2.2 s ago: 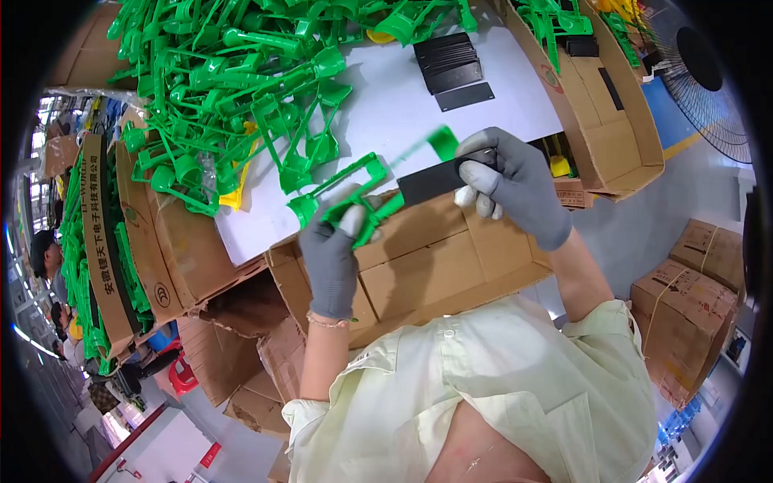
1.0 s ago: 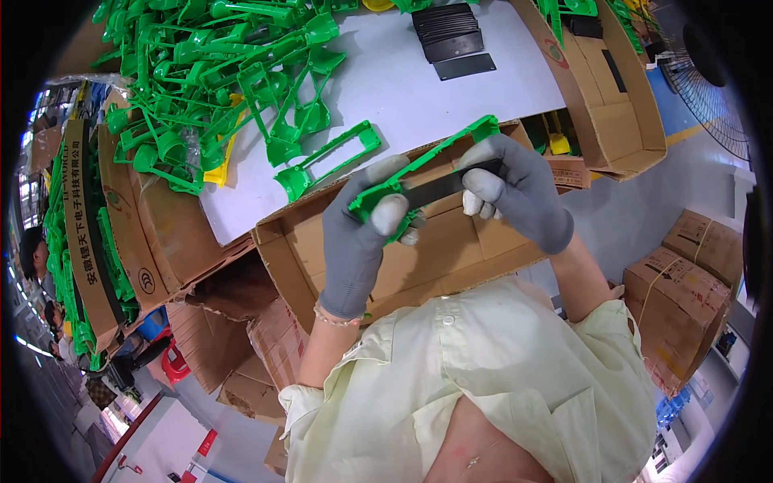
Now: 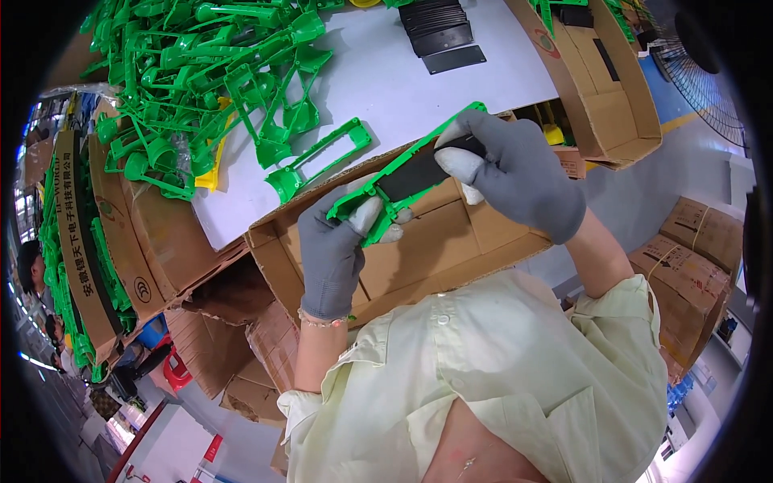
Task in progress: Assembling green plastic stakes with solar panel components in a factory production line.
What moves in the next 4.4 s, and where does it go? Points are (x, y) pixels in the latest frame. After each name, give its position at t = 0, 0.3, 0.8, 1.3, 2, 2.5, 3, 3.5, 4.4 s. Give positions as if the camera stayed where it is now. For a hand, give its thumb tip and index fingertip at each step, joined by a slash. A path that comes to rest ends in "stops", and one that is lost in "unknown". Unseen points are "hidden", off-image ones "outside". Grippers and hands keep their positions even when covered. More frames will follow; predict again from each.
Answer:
green plastic stake frame: (405, 175) (398, 187) (438, 211) (480, 198) (487, 194) stops
black solar panel: (425, 170) (421, 174) (445, 213) (485, 201) (492, 207) stops
green plastic stake frame: (318, 159) (318, 159) (318, 159) (318, 159) (322, 165) (313, 140) (410, 178) (422, 187) (423, 211)
black solar panel: (454, 59) (454, 59) (454, 59) (454, 59) (447, 62) (455, 68) (438, 175) (440, 185) (425, 213)
left hand: (373, 200)/(376, 179) (388, 199)/(391, 183) (416, 209)/(417, 199) (453, 182)/(447, 168) (293, 181)/(269, 182) (285, 181)/(263, 157) (377, 206)/(379, 184) (387, 212)/(392, 187) (393, 222)/(396, 214)
right hand: (446, 155)/(447, 145) (435, 169)/(440, 146) (472, 207)/(486, 199) (519, 173)/(524, 164) (468, 65)/(461, 52) (456, 76)/(450, 59) (454, 160)/(448, 146) (456, 174)/(461, 161) (473, 164)/(468, 135)

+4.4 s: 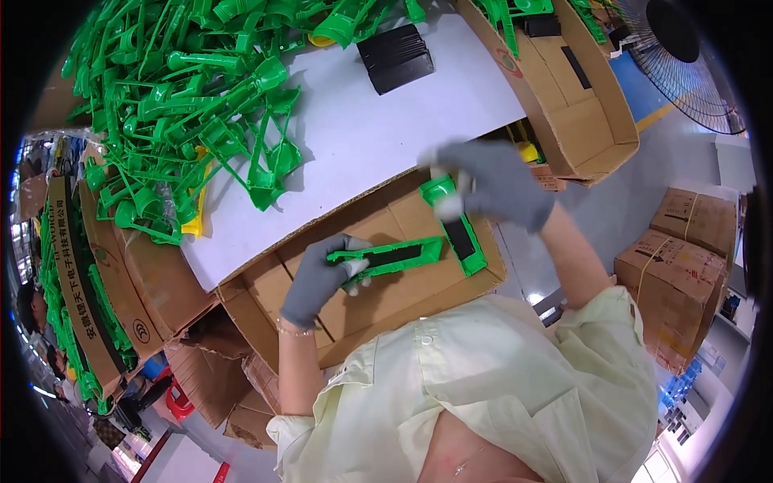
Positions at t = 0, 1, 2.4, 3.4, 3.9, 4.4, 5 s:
green plastic stake frame: (386, 256) (400, 245) stops
black solar panel: (391, 256) (407, 245) stops
green plastic stake frame: hidden (268, 137) (350, 260) (361, 279) (359, 258) (367, 269) (367, 269)
black solar panel: hidden (401, 106) (377, 239) (372, 280) (368, 261) (378, 263) (378, 263)
green plastic stake frame: (244, 164) (244, 164) (244, 164) (244, 164) (244, 164) (243, 166) (337, 237)
black solar panel: hidden hidden (409, 79) (409, 79) (409, 79) (419, 107) (380, 214)
left hand: (366, 261)/(368, 253) (274, 111)/(254, 75) (343, 257)/(347, 233) (348, 287)/(348, 278) (339, 255)/(318, 253) (265, 190)/(244, 194) (319, 244)/(322, 221)
right hand: (438, 200)/(432, 170) (415, 116)/(411, 92) (405, 218)/(401, 208) (398, 266)/(406, 250) (411, 118)/(398, 98) (412, 105)/(402, 82) (408, 200)/(401, 187)

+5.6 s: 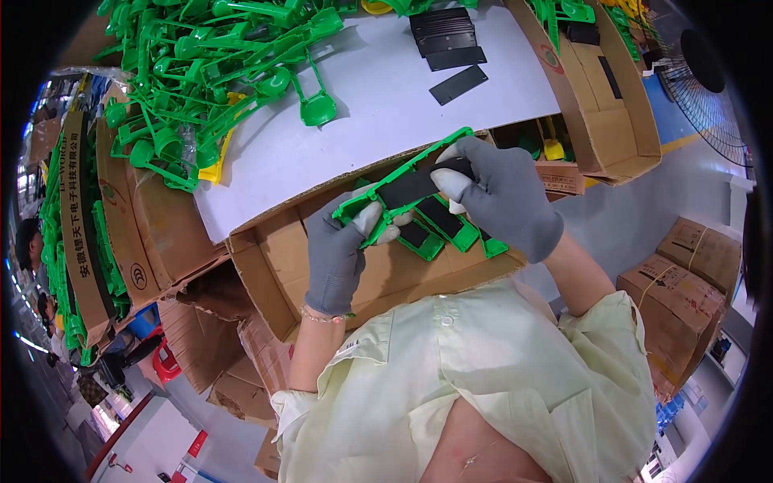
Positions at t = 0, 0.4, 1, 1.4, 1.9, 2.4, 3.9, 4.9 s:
green plastic stake frame: (401, 185) (407, 188) (351, 253) (379, 225) stops
black solar panel: (420, 184) (419, 192) (358, 250) (376, 234) stops
green plastic stake frame: (310, 87) (310, 87) (310, 87) (310, 87) (292, 119) (392, 176) (415, 274) (420, 239)
black solar panel: (458, 85) (458, 85) (458, 85) (446, 94) (460, 106) (416, 168) (424, 274) (432, 236)
left hand: (374, 203)/(381, 187) (386, 211)/(386, 193) (323, 252)/(325, 247) (328, 159)/(303, 185) (278, 143)/(269, 142) (354, 199)/(360, 183) (396, 283)/(398, 270) (401, 262)/(407, 237)
right hand: (440, 174)/(443, 162) (442, 170)/(464, 140) (449, 125)/(445, 103) (453, 103)/(440, 87) (474, 105)/(470, 89) (434, 159)/(427, 150) (439, 268)/(451, 258) (448, 232)/(461, 219)

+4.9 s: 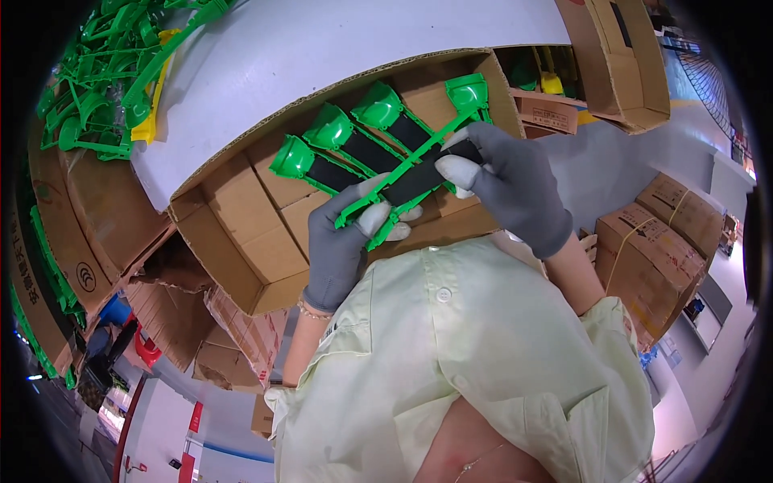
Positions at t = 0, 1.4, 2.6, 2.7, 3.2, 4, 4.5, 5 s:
green plastic stake frame: (321, 169) (321, 169) (326, 190) (337, 183) (329, 185) stops
black solar panel: (333, 175) (333, 175) (334, 198) (345, 191) (336, 189) stops
green plastic stake frame: (408, 179) (398, 208) (382, 185) stops
black solar panel: (426, 175) (408, 209) (376, 183) stops
green plastic stake frame: hidden hidden hidden hidden hidden (233, 97) (358, 130) (360, 152)
black solar panel: outside outside outside outside outside outside (395, 127) (389, 144)
left hand: (383, 208)/(388, 176) (366, 236)/(370, 209) (308, 169)/(275, 153) (306, 161)/(278, 140) (218, 59)/(202, 41) (200, 161)/(191, 136) (324, 177)/(326, 143) (354, 176)/(352, 146)
right hand: (443, 168)/(458, 153) (455, 199)/(440, 144) (415, 178)/(431, 165) (427, 174)/(441, 160) outside outside (428, 113)/(424, 88) (425, 124)/(436, 90)

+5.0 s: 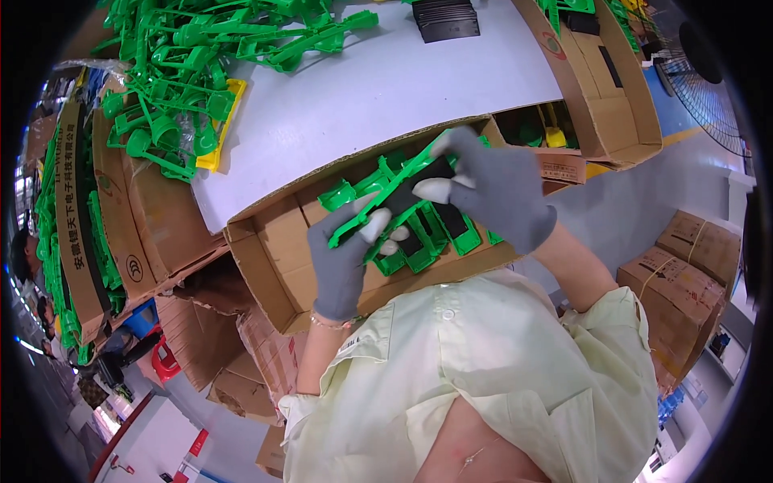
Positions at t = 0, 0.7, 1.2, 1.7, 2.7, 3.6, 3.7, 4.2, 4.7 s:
green plastic stake frame: (389, 199) (296, 272) (319, 246) stops
black solar panel: (411, 193) (304, 270) (317, 246) stops
green plastic stake frame: hidden hidden hidden (307, 80) (188, 58) (193, 59) (245, 72) (396, 159) (402, 175)
black solar panel: hidden hidden hidden (455, 68) (467, 82) (457, 92) (451, 96) (422, 155) (424, 178)
green plastic stake frame: hidden hidden hidden hidden (256, 38) (295, 92) stops
left hand: (383, 217)/(383, 195) (279, 274)/(277, 265) (354, 37)/(333, 29) (335, 129)/(323, 113) (182, 96)/(171, 85) (191, 106)/(181, 80) (227, 113)/(226, 90) (362, 179)/(372, 160) (385, 196)/(385, 177)
right hand: (437, 178)/(446, 151) (449, 122)/(451, 95) (472, 42)/(474, 26) (467, 73)/(470, 60) (477, 86)/(478, 81) (466, 95)/(464, 91) (466, 100)/(462, 96) (447, 149)/(445, 137) (443, 179)/(450, 157)

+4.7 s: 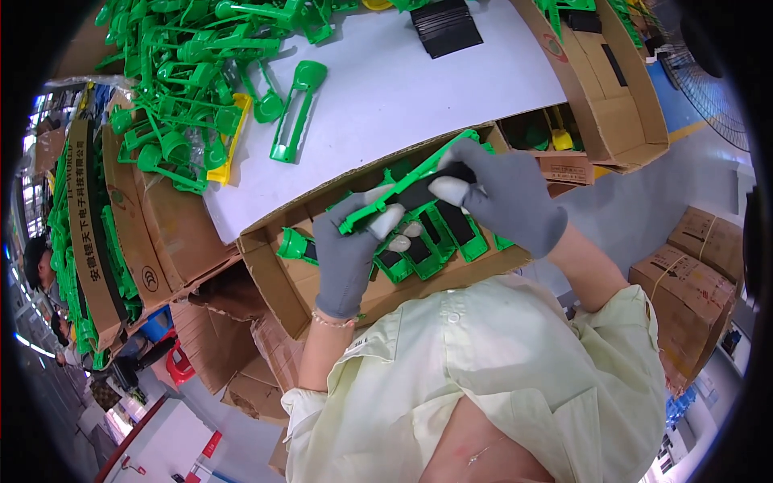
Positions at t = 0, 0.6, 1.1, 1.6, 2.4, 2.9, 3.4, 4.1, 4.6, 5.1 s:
green plastic stake frame: (407, 187) (442, 236) (463, 203) (463, 203) (463, 203) (463, 203) (463, 203) (463, 203) hidden hidden
black solar panel: (429, 190) (448, 239) (465, 202) (465, 202) (465, 202) (465, 202) (465, 202) (465, 202) hidden hidden
green plastic stake frame: (298, 111) (298, 111) (298, 111) (294, 150) (360, 171) (406, 176) (401, 184) (431, 228) (443, 224) (447, 211)
black solar panel: hidden hidden hidden (470, 58) (430, 133) (442, 163) (430, 173) (438, 231) (445, 231) (452, 217)
black solar panel: hidden hidden hidden hidden hidden hidden (453, 46) (453, 46) (453, 46) (455, 79)
left hand: (390, 209)/(391, 190) (420, 227)/(415, 215) (400, 138)/(376, 130) (350, 99)/(316, 85) (347, 186)/(340, 161) (386, 192)/(386, 168) (368, 207)/(378, 175) (415, 230)/(416, 213) (428, 207)/(412, 194) (264, 108)/(239, 108)
right hand: (446, 191)/(453, 169) (484, 241)/(490, 230) (453, 60)/(447, 43) (463, 68)/(456, 52) (445, 128)/(441, 117) (453, 164)/(452, 157) (453, 157)/(451, 146) (470, 228)/(473, 209) (493, 122)/(489, 100) (446, 74)/(439, 55)

